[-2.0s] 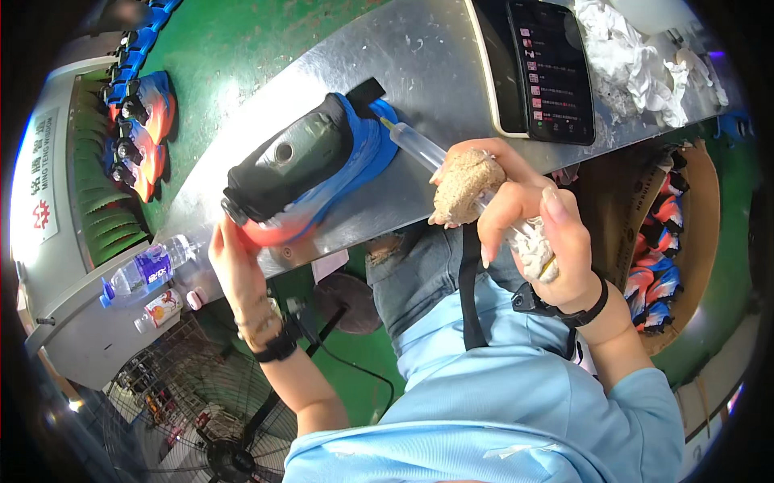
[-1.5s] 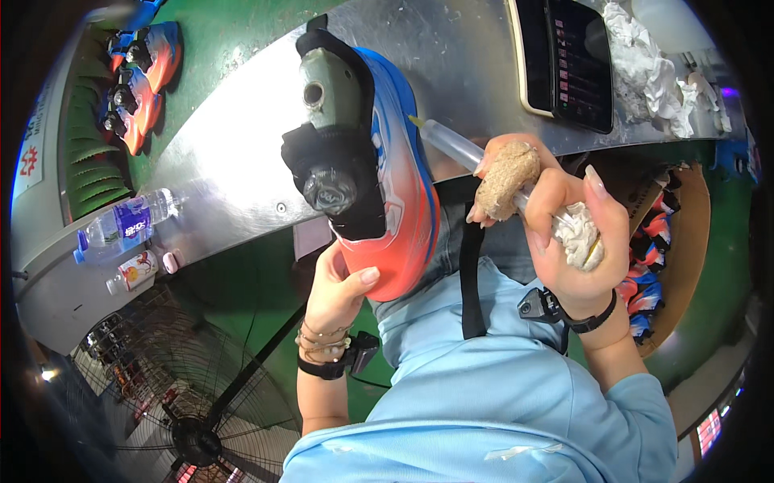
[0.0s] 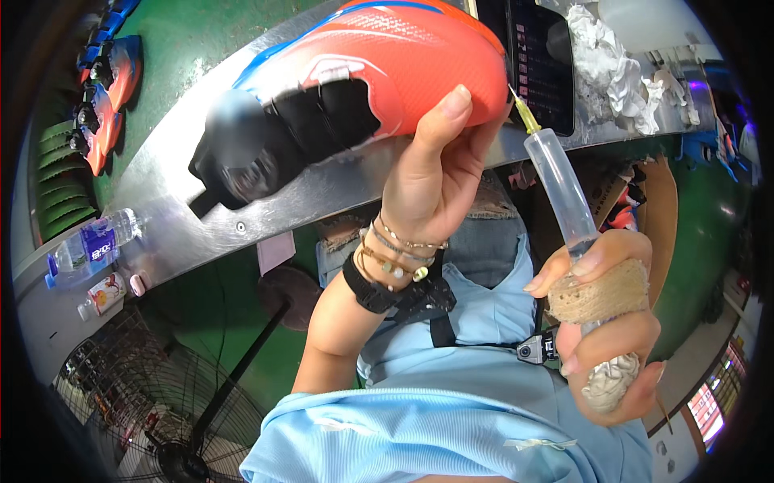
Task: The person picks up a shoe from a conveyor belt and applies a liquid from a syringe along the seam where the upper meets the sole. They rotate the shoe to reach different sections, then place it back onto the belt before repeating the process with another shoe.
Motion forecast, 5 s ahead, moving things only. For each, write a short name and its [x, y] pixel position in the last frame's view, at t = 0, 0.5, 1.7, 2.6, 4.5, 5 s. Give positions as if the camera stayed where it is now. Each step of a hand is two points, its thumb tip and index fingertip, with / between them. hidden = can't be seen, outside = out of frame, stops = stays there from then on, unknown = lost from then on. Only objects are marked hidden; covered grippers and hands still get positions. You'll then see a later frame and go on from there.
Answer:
syringe with padded grip: [577, 229] [551, 236] [630, 149] [639, 177] [458, 176] [461, 161]
coral and blue sneaker: [357, 91] [351, 58] [120, 72] stops
coral and blue sneaker: hidden hidden outside [258, 216] [245, 122] [267, 123]
left hand: [434, 87]/[464, 73] [425, 56]/[449, 61] outside [151, 273]/[154, 238] [112, 85]/[95, 66] [159, 65]/[148, 62]
right hand: [669, 390]/[574, 364] [624, 392]/[545, 353] [662, 215]/[612, 208] [671, 207]/[618, 205] [605, 168]/[536, 258] [576, 179]/[508, 249]

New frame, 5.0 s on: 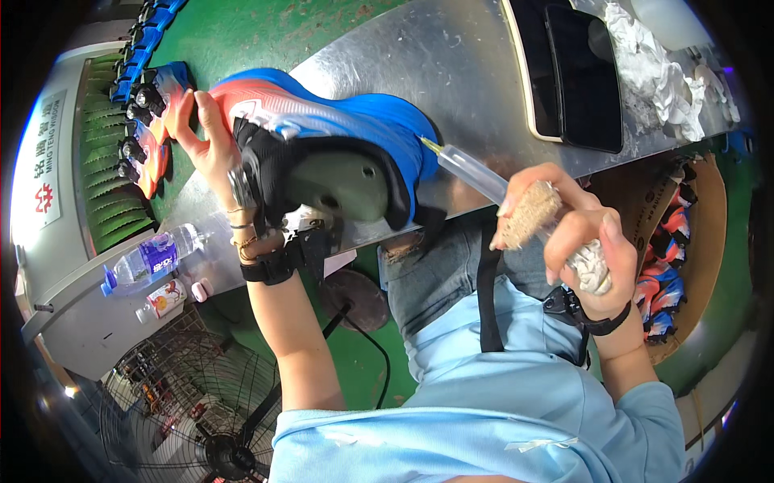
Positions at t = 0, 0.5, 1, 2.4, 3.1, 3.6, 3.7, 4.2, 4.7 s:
syringe with padded grip: [508, 197] [487, 196] [493, 224] [614, 292] [580, 273] [578, 272] [606, 259] [675, 167] [673, 166]
coral and blue sneaker: [321, 147] [325, 171] [379, 229] [401, 227] [336, 251] [342, 226] [346, 186] [173, 99] [169, 94]
left hand: [203, 101]/[190, 97] [237, 207]/[239, 192] [401, 318]/[399, 282] [514, 178]/[516, 116] [477, 132]/[499, 125] [474, 120]/[494, 114] [457, 114]/[479, 107] [167, 122]/[179, 118] outside
right hand: [616, 218]/[551, 279] [591, 209]/[520, 270] [559, 237]/[539, 253] [667, 431]/[605, 424] [625, 418]/[568, 384] [614, 411]/[568, 372] [634, 414]/[583, 373] [705, 268]/[658, 246] [712, 240]/[659, 231]

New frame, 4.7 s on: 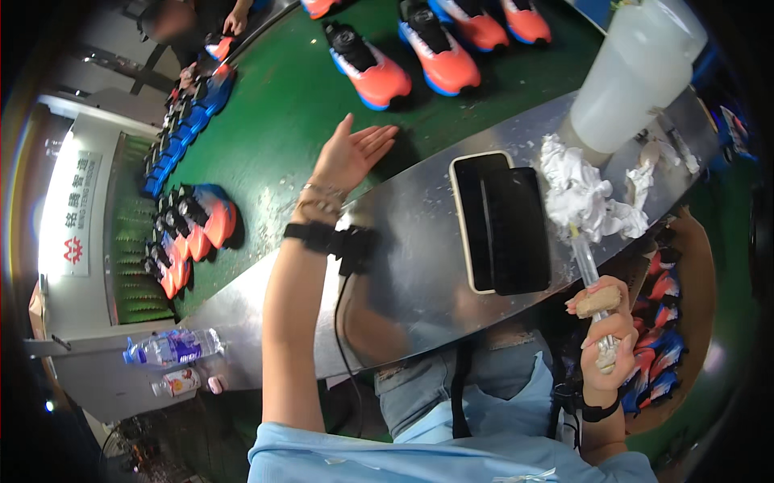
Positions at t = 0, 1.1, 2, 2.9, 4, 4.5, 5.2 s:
syringe with padded grip: [591, 287] [580, 307] [511, 421] [468, 363] [459, 358] [432, 353] [451, 401]
coral and blue sneaker: [369, 69] [313, 356] [319, 418] [322, 351] [329, 300] [336, 323] [364, 361]
left hand: [344, 114]/[372, 125] [249, 387]/[249, 367] [355, 425]/[309, 311] [252, 338]/[244, 249] [236, 261]/[232, 242] [267, 365]/[277, 356] [389, 419]/[401, 373]
right hand: [630, 337]/[582, 341] [597, 338]/[564, 325] outside/[538, 458] [568, 395]/[523, 423] [522, 371]/[493, 400] [486, 365]/[457, 391] [490, 424]/[495, 440]

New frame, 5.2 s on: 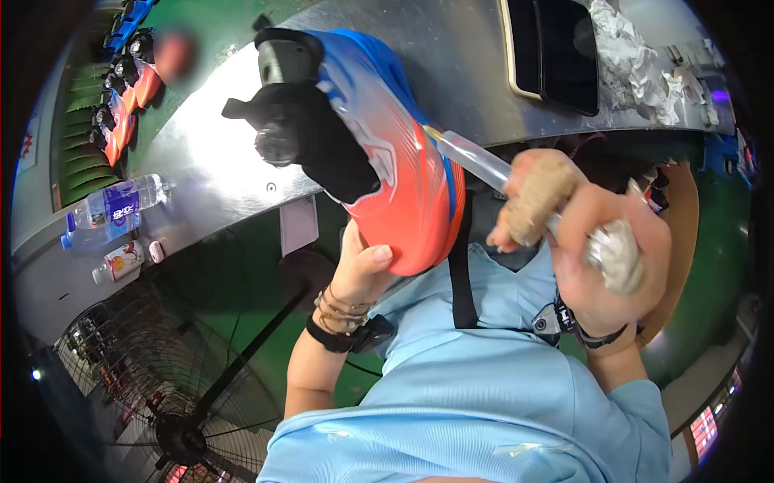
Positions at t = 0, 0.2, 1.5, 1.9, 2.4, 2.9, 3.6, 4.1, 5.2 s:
syringe with padded grip: [526, 191] [577, 204] [597, 209] [587, 217] [640, 174] [605, 102] [572, 139] [589, 137] [657, 110]
coral and blue sneaker: [363, 145] [382, 126] [414, 49] [407, 49] [395, 43] [383, 46] [168, 28] [173, 22] [173, 22]
coral and blue sneaker: outside outside outside outside outside outside outside outside [292, 183]
left hand: [383, 255]/[399, 195] [424, 210]/[452, 156] [482, 48]/[499, 51] [491, 39]/[509, 40] [454, 38]/[487, 43] [454, 53]/[491, 54] [180, 36]/[171, 42] outside [259, 268]/[286, 244]
right hand: [604, 224]/[587, 270] [636, 251]/[621, 295] [682, 335]/[593, 332] [665, 364]/[576, 332] [660, 357]/[600, 265] [513, 188]/[540, 89] [524, 180]/[521, 140] [540, 191]/[546, 149] [678, 165]/[640, 117]

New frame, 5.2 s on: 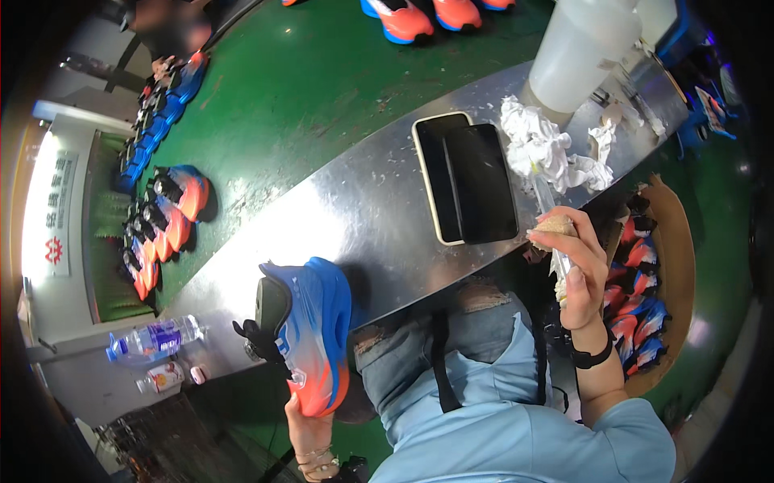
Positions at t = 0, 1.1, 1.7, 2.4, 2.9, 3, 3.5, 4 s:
syringe with padded grip: [553, 223] [442, 310] [435, 280] [409, 296] [426, 296] [422, 291] [398, 284] [417, 305]
coral and blue sneaker: [305, 332] [281, 311] [258, 276] [289, 273] [299, 266] [301, 270] [310, 275] [352, 304]
left hand: [290, 394]/[307, 375] [323, 341]/[265, 244] [245, 302]/[235, 204] [176, 244]/[196, 214] [200, 226]/[221, 219] [207, 226]/[230, 223] [238, 331]/[250, 323] [374, 372]/[381, 338]
right hand: [575, 269]/[541, 234] [602, 340]/[538, 425] [543, 261]/[501, 360] [504, 275]/[455, 347] [501, 286]/[466, 346] [496, 289]/[459, 342] [453, 283]/[430, 327] [483, 284]/[461, 337]

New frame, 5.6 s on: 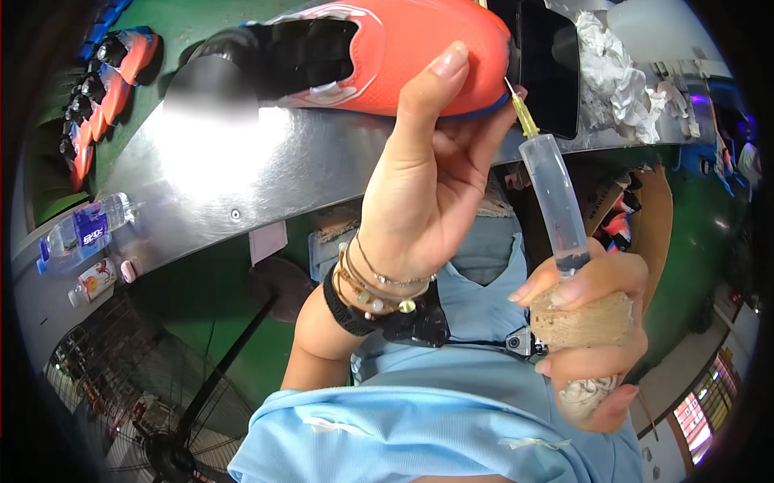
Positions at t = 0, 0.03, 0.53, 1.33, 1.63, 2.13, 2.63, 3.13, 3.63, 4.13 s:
syringe with padded grip: [568, 248] [568, 247] [549, 242] [648, 127] [574, 122] [474, 138] [647, 137] [653, 160] [668, 229] [655, 311]
coral and blue sneaker: [357, 58] [357, 56] [358, 51] [310, 45] [188, 17] [148, 37] stops
coral and blue sneaker: hidden hidden hidden hidden hidden hidden hidden [284, 62] [236, 274] [335, 254]
left hand: [441, 61]/[461, 51] [437, 58]/[462, 55] [432, 43]/[464, 56] [385, 54]/[414, 56] [175, 37]/[199, 30] outside outside [205, 178]/[235, 162] [153, 240]/[151, 194] [439, 344]/outside
right hand: [622, 405]/[549, 378] [621, 404]/[548, 377] [596, 393]/[537, 351] [585, 209]/[574, 127] [509, 211]/[514, 152] [460, 210]/[457, 172] [677, 205]/[629, 157] [676, 218]/[638, 160] [724, 328]/[694, 297] unknown

